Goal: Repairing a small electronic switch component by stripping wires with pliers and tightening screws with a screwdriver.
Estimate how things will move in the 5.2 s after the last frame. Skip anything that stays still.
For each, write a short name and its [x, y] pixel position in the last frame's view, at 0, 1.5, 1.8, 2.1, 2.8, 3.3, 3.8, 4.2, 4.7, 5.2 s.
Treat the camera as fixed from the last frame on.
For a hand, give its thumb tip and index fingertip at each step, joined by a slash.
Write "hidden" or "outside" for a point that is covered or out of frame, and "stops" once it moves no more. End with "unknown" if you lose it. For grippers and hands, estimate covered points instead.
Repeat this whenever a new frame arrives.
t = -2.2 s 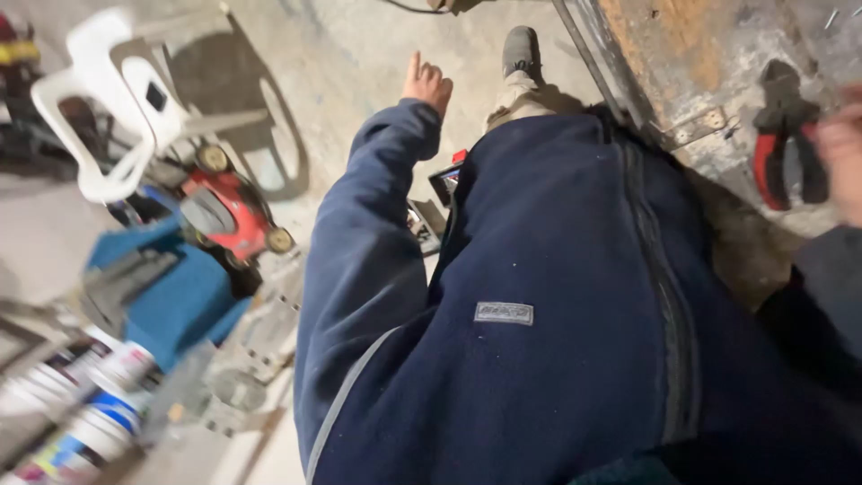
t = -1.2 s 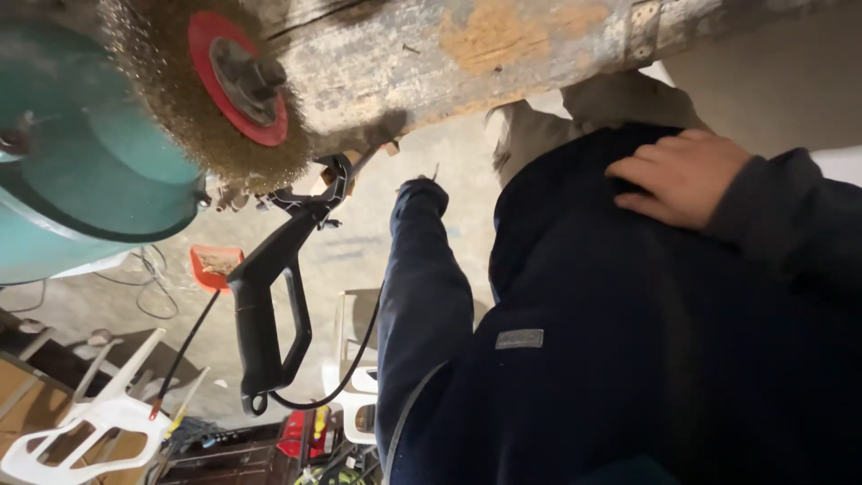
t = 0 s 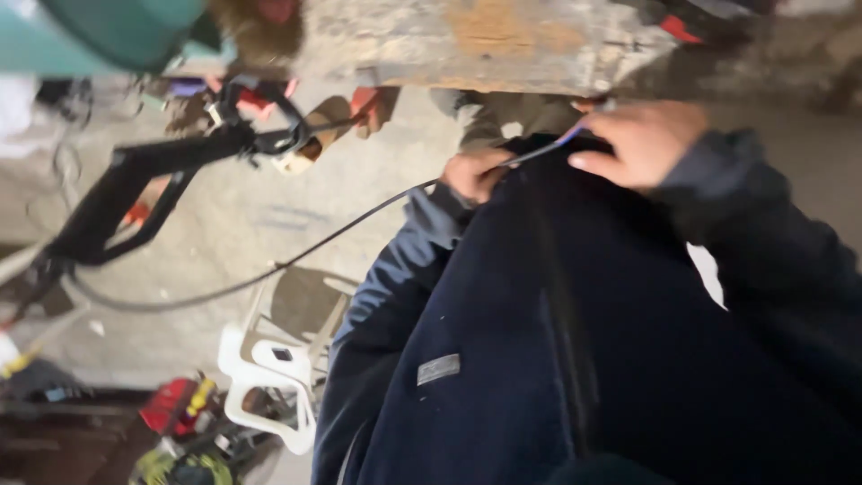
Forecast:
black power cable with blue and pink wires: [317, 248] [467, 463] outside outside [376, 331] [495, 351] [448, 273] [427, 279] [431, 293] [421, 312]
small grey switch component: hidden [693, 107] [693, 107] hidden hidden hidden [650, 154] [612, 177] [599, 159] [584, 146]
left hand: [500, 170]/[513, 160] [529, 131]/[538, 135] [491, 124]/[504, 136] [500, 147]/[511, 144] [516, 165]/[528, 149] [505, 156]/[518, 142] [569, 181]/[559, 165] [564, 194]/[562, 181] [554, 180]/[561, 170] [549, 165]/[556, 158]
right hand: [578, 164]/[579, 125] [550, 99]/[565, 94] [527, 144]/[541, 139] [538, 131]/[553, 120] [524, 120]/[525, 118] unknown

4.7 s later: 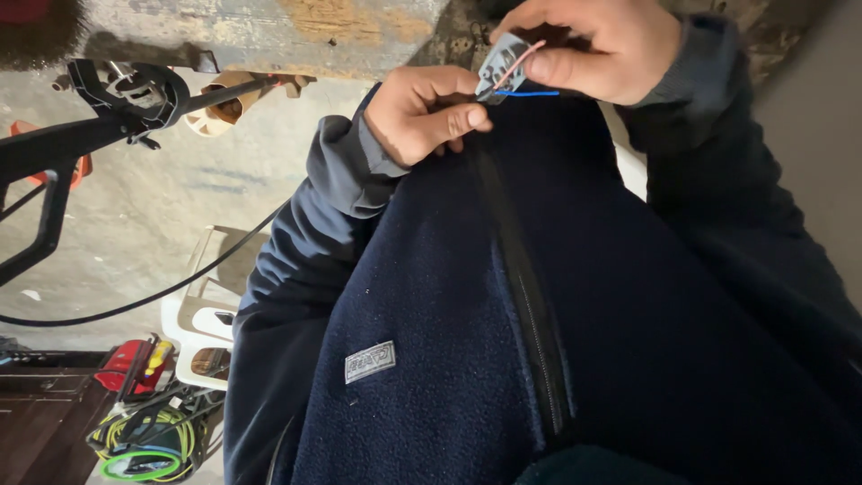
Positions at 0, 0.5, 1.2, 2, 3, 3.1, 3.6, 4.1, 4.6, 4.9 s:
black power cable with blue and pink wires: [215, 261] [203, 282] [194, 297] [194, 287] [188, 282] [190, 283] [199, 271] [209, 259] [205, 278] [200, 279]
small grey switch component: [504, 66] [481, 44] [466, 35] [454, 36] [437, 80] [435, 84] [427, 93] [440, 87] [456, 70] [452, 58]
left hand: [479, 113]/[489, 102] [472, 94]/[483, 85] [458, 78]/[458, 84] [465, 75]/[466, 82] [469, 85]/[470, 85] [467, 83]/[471, 85] [474, 93]/[482, 90] [479, 99]/[464, 108] [469, 93]/[470, 98] [462, 85]/[464, 94]
right hand: [523, 76]/[498, 47] [511, 53]/[496, 24] [508, 64]/[529, 33] [517, 23]/[520, 5] [456, 66]/[472, 53] [461, 58]/[450, 51] [481, 89]/[455, 74] [487, 68]/[482, 52] [512, 52]/[496, 41] [515, 39]/[506, 25]

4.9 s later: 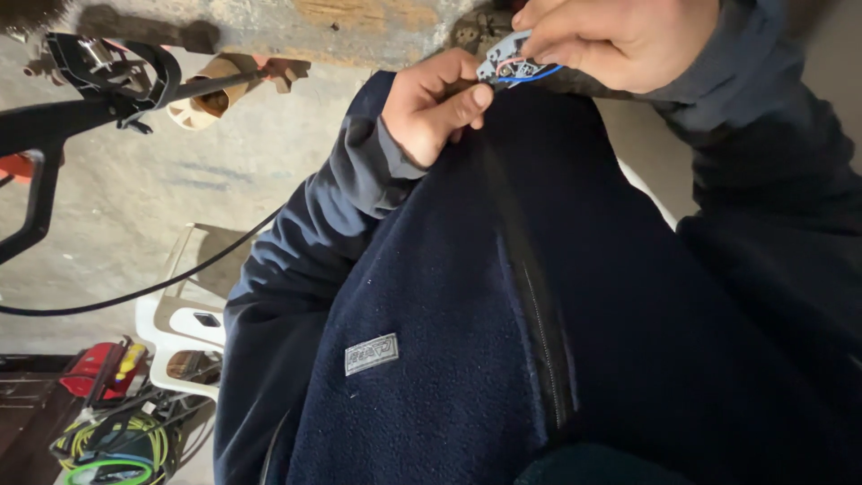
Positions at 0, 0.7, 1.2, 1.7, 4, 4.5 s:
black power cable with blue and pink wires: [209, 264] [216, 258] [228, 249] [230, 248] [224, 256] [220, 245]
small grey switch component: [509, 61] [512, 45] [504, 46] [504, 48] [491, 36] hidden
left hand: [486, 92]/[485, 101] [485, 84]/[479, 96] [488, 88]/[484, 88] [489, 87]/[484, 88] [476, 66]/[474, 72] [458, 12]/[455, 19]
right hand: [542, 52]/[535, 39] [559, 58]/[542, 30] [537, 51]/[536, 36] [541, 42]/[538, 37] unknown

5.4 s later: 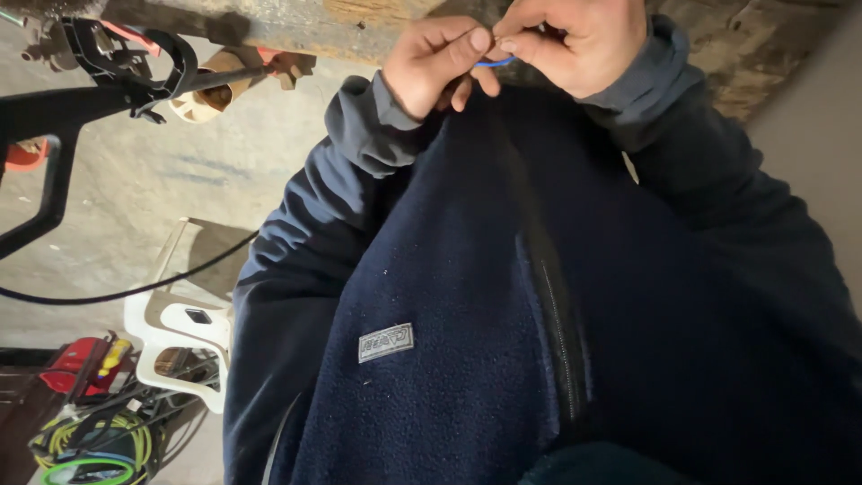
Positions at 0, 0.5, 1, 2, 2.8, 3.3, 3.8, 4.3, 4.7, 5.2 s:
black power cable with blue and pink wires: [195, 268] [222, 228] [201, 260] [191, 268] [206, 262] [210, 261] [218, 250] [200, 274] stops
red and black cutting pliers: hidden hidden [583, 2] [525, 50] [518, 53] [519, 64] [590, 69] [534, 56] [510, 56] [512, 49]
left hand: [481, 36]/[501, 55] [490, 55]/[494, 44] [471, 53]/[462, 65] [480, 75]/[476, 83] [483, 76]/[476, 85] [484, 80]/[476, 89] [495, 79]/[505, 40] [474, 65]/[492, 81] [466, 66]/[488, 76] [474, 68]/[496, 83]

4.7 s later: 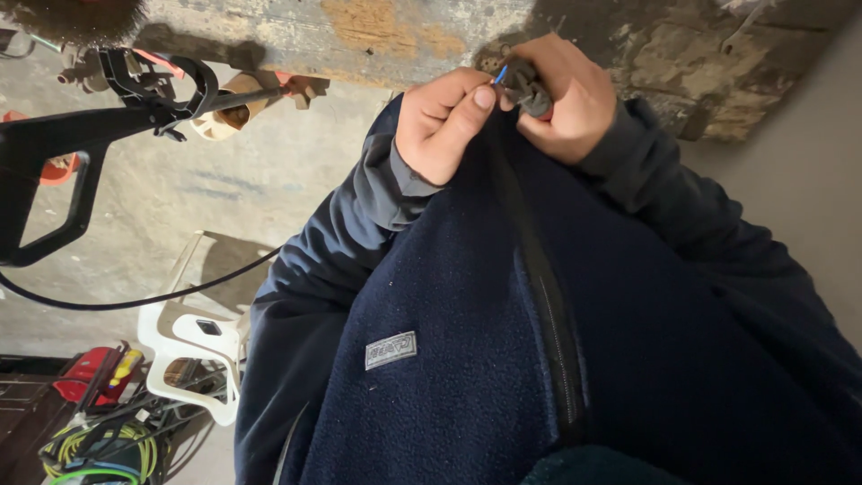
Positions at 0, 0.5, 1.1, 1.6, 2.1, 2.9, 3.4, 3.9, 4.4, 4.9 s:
black power cable with blue and pink wires: [222, 282] [219, 279] [223, 272] [232, 263] [243, 255] [248, 251] [242, 254] [232, 261] stops
red and black cutting pliers: [525, 86] [527, 80] [586, 57] [578, 83] [601, 68] [549, 95] [543, 97] [536, 92] [539, 94] [542, 97]
left hand: [486, 94]/[506, 103] [493, 96]/[512, 110] [487, 99]/[503, 93] [503, 111]/[496, 98] [494, 111]/[506, 99] [512, 127]/[514, 116] [513, 125]/[515, 126] [506, 125]/[514, 150] [509, 129]/[516, 155] [513, 138]/[514, 155]
right hand: [515, 100]/[515, 61] [502, 96]/[518, 54] [538, 97]/[527, 52] [524, 90]/[529, 73] [570, 96]/[574, 68] [519, 100]/[537, 66] [521, 93]/[535, 63] [484, 105]/[522, 45] [497, 101]/[524, 48] [486, 122]/[531, 59]

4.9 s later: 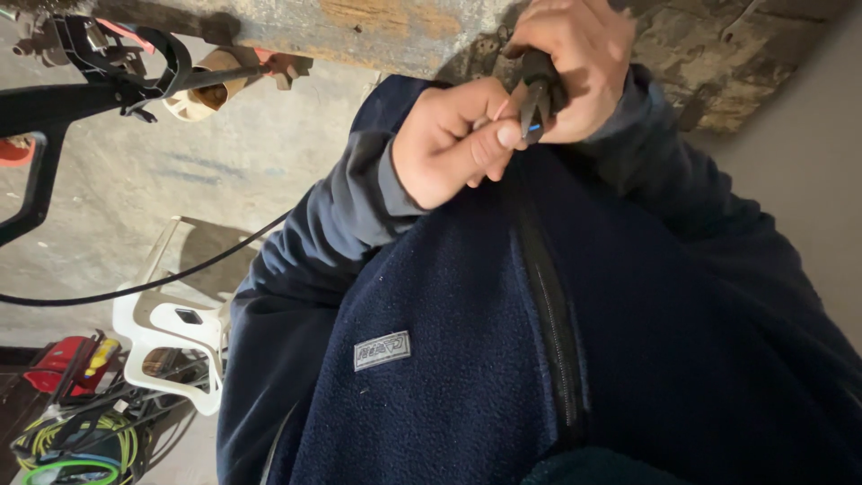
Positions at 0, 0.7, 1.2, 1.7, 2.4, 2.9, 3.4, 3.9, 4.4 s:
black power cable with blue and pink wires: [215, 259] [233, 216] [211, 267] [211, 262] [227, 205] [217, 267] [207, 270] [215, 258] [226, 247]
red and black cutting pliers: [539, 84] [547, 128] [536, 107] [537, 108] [538, 123] [537, 117] [539, 120] [537, 151] [547, 152]
left hand: [509, 129]/[510, 146] [535, 192]/[521, 172] [509, 161]/[506, 171] [507, 149]/[508, 174] [520, 179]/[517, 164] [515, 175]/[509, 179] [511, 170]/[505, 180] [515, 198]/[515, 197] [505, 212]/[507, 210]
right hand: [480, 110]/[527, 43] [509, 129]/[527, 86] [486, 130]/[518, 59] [484, 118]/[525, 60] [511, 123]/[519, 85] [497, 123]/[517, 73] [490, 114]/[536, 80] [499, 165]/[518, 140] [529, 184]/[544, 146]

